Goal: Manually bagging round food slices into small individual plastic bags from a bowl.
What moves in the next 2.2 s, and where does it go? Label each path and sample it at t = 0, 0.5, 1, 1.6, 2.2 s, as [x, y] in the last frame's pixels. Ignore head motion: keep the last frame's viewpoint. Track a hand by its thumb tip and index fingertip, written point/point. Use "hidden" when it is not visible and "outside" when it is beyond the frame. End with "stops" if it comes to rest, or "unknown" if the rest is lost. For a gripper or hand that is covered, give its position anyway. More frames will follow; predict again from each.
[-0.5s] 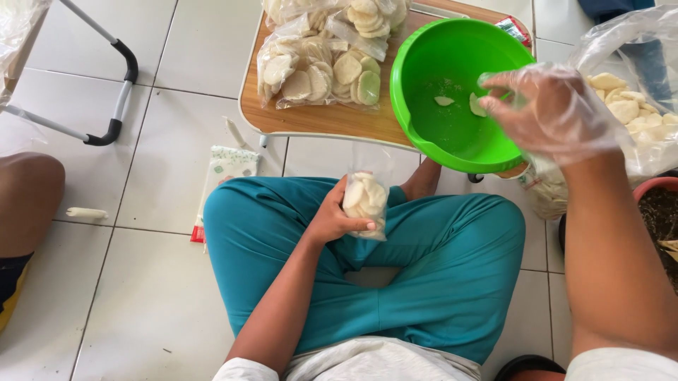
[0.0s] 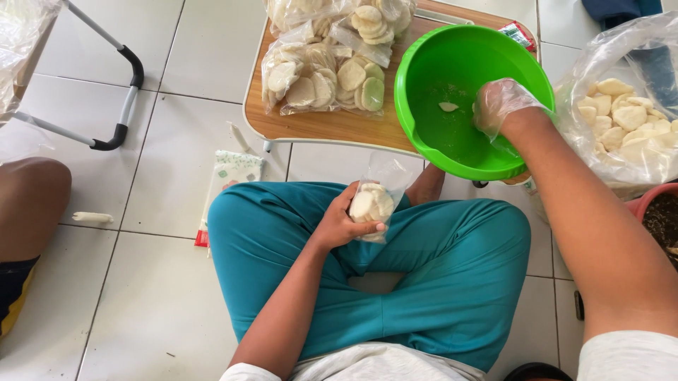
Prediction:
white food slice: [448, 107] [443, 110] [455, 87] [465, 101] [348, 183]
right hand: [474, 113]/[487, 112] [445, 114]/[441, 105] [459, 98]/[454, 87] [475, 129]/[463, 110] [398, 178]/[375, 162]

